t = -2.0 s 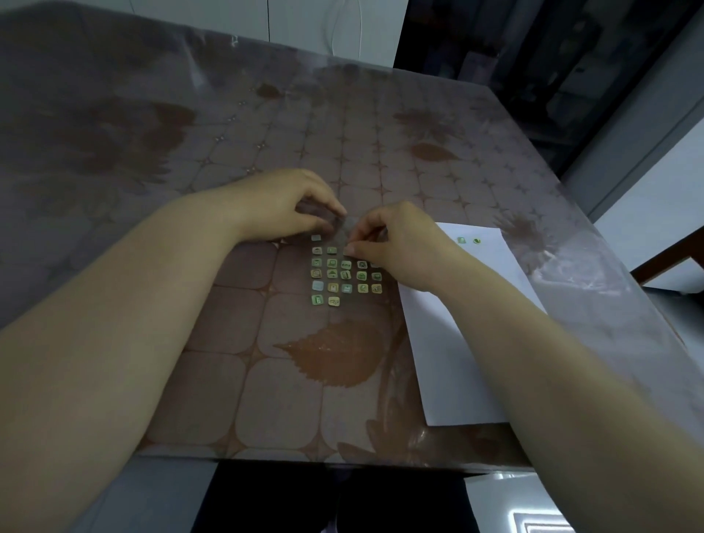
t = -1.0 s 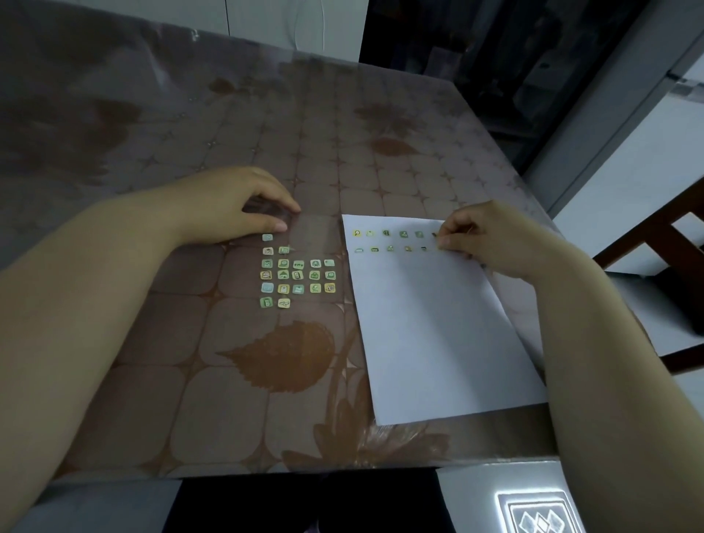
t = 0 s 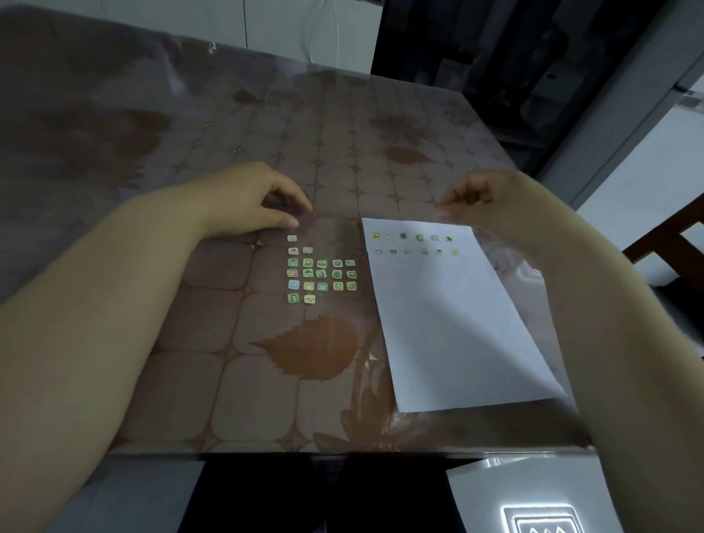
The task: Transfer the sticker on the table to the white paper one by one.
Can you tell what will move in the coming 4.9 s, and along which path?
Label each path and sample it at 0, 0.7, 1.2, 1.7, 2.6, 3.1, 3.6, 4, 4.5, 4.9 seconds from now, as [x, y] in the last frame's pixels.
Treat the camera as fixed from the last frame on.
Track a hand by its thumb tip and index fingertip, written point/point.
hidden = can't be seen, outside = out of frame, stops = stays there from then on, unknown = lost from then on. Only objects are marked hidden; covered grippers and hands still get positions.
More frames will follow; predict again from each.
small pale sticker: [292, 238] [292, 240] [383, 208] [384, 263] hidden hidden hidden [383, 266] stops
small light green sticker: [307, 249] [307, 249] [307, 249] [307, 249] [307, 249] [308, 251] [393, 233] [401, 263] stops
left hand: [300, 224]/[317, 209] [275, 213]/[313, 187] [288, 223]/[316, 195] [289, 223]/[314, 198] [297, 226]/[319, 207] [300, 229]/[323, 209] stops
right hand: [436, 213]/[436, 208] [286, 236]/[291, 229] [373, 208]/[384, 212] [382, 257]/[384, 263] [327, 244]/[334, 243] [305, 247]/[305, 246] [387, 225]/[392, 234] [401, 255]/[399, 264] [392, 261]/[404, 256] [366, 240]/[378, 238]

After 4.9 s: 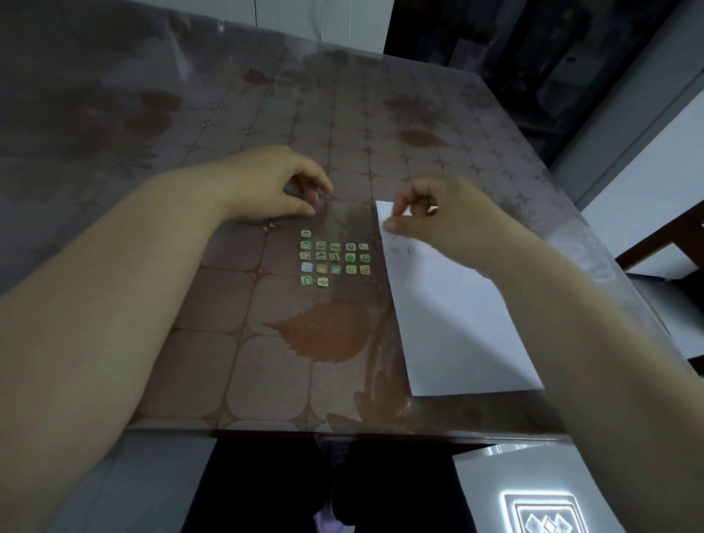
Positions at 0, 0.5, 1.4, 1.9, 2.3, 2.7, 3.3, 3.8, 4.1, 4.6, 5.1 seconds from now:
small cream sticker: [306, 233] [305, 236] [431, 249] stops
small green ring-pattern sticker: [350, 246] [350, 246] [350, 246] [350, 246] [350, 246] [350, 246] [352, 246] [457, 246] [445, 248] [443, 248] hidden
left hand: [314, 213]/[334, 194] [303, 214]/[329, 197] [312, 210]/[332, 200] [311, 211]/[331, 200] [312, 208]/[330, 201] [327, 220]/[333, 203] stops
right hand: [380, 223]/[392, 221] [302, 228]/[300, 222] [429, 242]/[427, 244] [425, 245]/[425, 244] [398, 240]/[408, 227] [347, 244]/[350, 240] [347, 236]/[348, 242] [449, 242]/[449, 248] [440, 242]/[439, 247] [435, 245]/[455, 226] [359, 239]/[360, 236]

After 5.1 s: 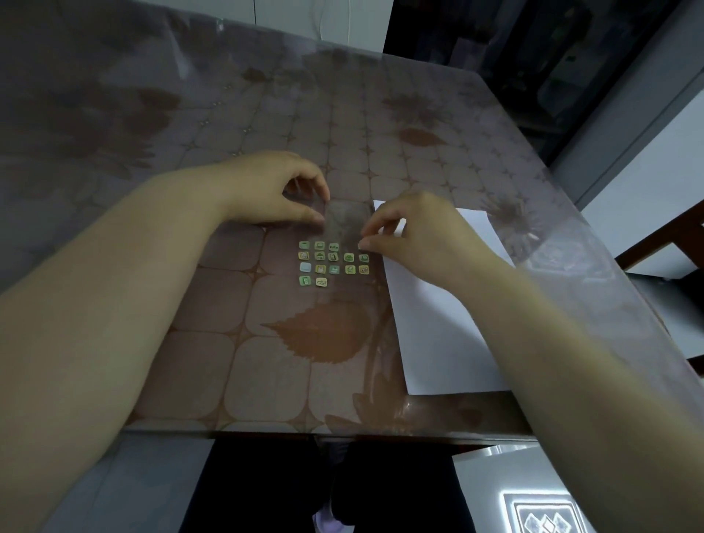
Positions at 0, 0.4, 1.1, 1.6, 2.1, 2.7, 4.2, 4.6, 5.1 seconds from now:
small pale green sticker: [362, 246] [367, 245] [459, 250] stops
small green patterned sticker: [333, 246] [333, 246] [333, 246] [333, 246] [333, 246] [409, 209] [471, 250] stops
small green square sticker: [364, 257] [364, 257] [364, 257] [364, 257] [364, 257] [364, 257] [364, 257] [364, 259] [423, 217]
left hand: [327, 222]/[331, 200] [329, 225]/[332, 201] [328, 225]/[333, 202] [327, 225]/[333, 202] [327, 222]/[332, 201] [329, 225]/[334, 202] [326, 220]/[331, 203] [320, 236]/[331, 211] [321, 235]/[334, 206]
right hand: [358, 238]/[359, 236] [365, 236]/[369, 242] [453, 243]/[455, 247] [449, 250]/[466, 227] [334, 236]/[340, 232] [402, 203]/[409, 214] [436, 212]/[447, 213] [363, 257]/[367, 253] [419, 210]/[425, 224]

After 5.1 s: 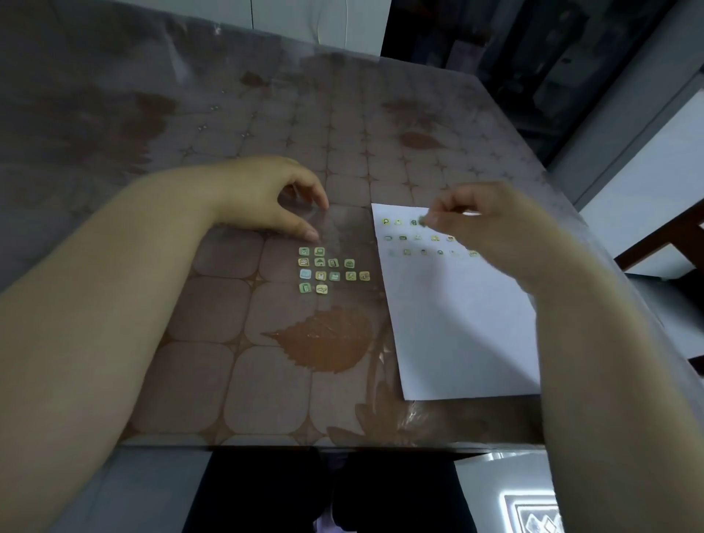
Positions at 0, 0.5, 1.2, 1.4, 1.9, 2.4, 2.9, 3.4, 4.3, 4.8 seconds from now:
small green square sticker: [422, 221] [395, 267] stops
small green square sticker: [349, 263] [349, 263] [349, 262] [348, 263] [414, 266] stops
small green patterned sticker: [333, 263] [333, 263] [333, 263] [333, 263] [333, 263] [333, 263] [333, 263] [334, 265] [428, 268] [428, 267]
right hand: [419, 215]/[425, 228] [392, 260]/[395, 270] [341, 254]/[349, 255] [343, 257]/[346, 260] [407, 262]/[409, 263] [403, 262]/[409, 263] [381, 226]/[398, 234] [328, 256]/[334, 258] [424, 261]/[424, 267] [421, 263]/[456, 246]

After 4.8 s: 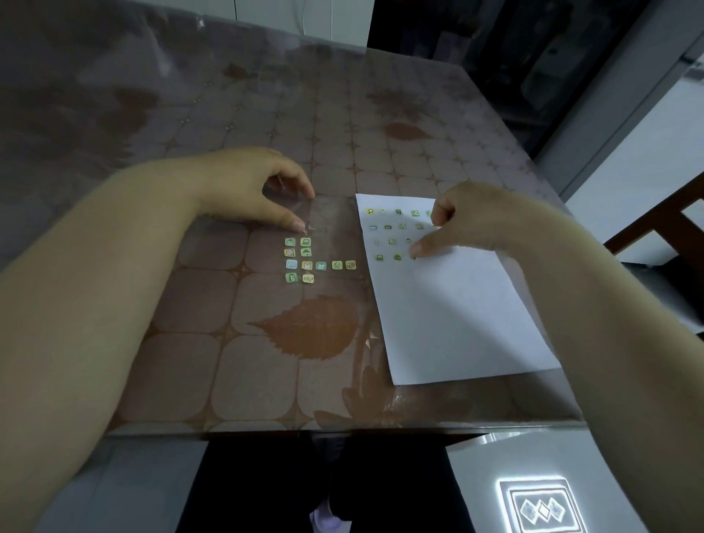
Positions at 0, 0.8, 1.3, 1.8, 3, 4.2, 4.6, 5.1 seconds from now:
small green square sticker: [306, 242] [306, 241] [443, 243] [432, 257] hidden [432, 257] stops
small green patterned sticker: [306, 252] [306, 252] [306, 252] [306, 252] [305, 252] [447, 256] stops
left hand: [307, 231]/[318, 200] [299, 222]/[316, 197] [304, 226]/[320, 201] [303, 226]/[320, 201] [296, 227]/[319, 201] [297, 227]/[320, 202] [295, 224]/[319, 200] [294, 219]/[318, 198]
right hand: [407, 252]/[441, 234] [305, 231]/[301, 231] [433, 239]/[436, 243] [425, 251]/[431, 253] [302, 248]/[305, 252] [446, 250]/[449, 254] [320, 240]/[314, 234] [285, 239]/[283, 242]

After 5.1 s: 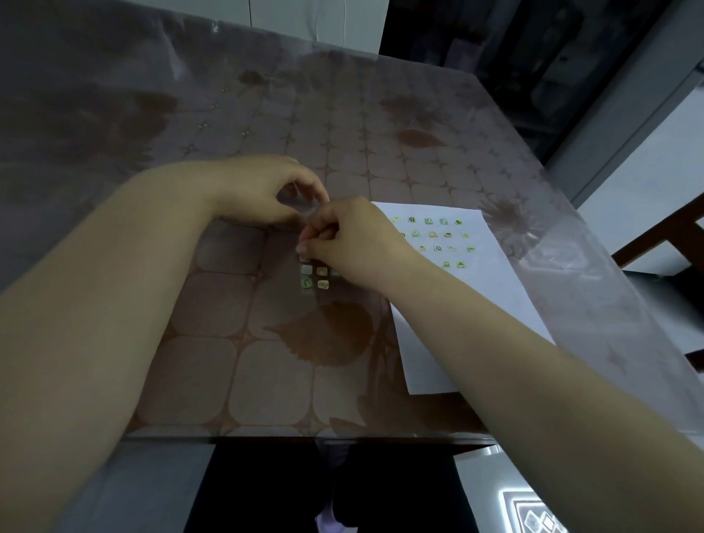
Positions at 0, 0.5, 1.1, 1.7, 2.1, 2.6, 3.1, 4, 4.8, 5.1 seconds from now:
small green square sticker: [303, 249] [483, 263] [478, 264] [475, 265] [475, 265] hidden hidden hidden hidden hidden
small yellow-orange sticker: [304, 257] [304, 257] [304, 257] [304, 258] [306, 257] [401, 282] [397, 283] stops
small orange square sticker: [364, 270] [364, 270] [364, 270] [364, 270] [364, 270] [364, 270] [364, 270] [364, 270] [425, 277] [417, 278]
right hand: [300, 244]/[297, 247] [482, 259]/[476, 264] [471, 266]/[493, 249] [300, 249]/[301, 248] [305, 249]/[306, 260] [399, 274]/[399, 289] [392, 277]/[396, 292] [366, 253]/[373, 256] [420, 271]/[420, 280] [411, 271]/[416, 279]

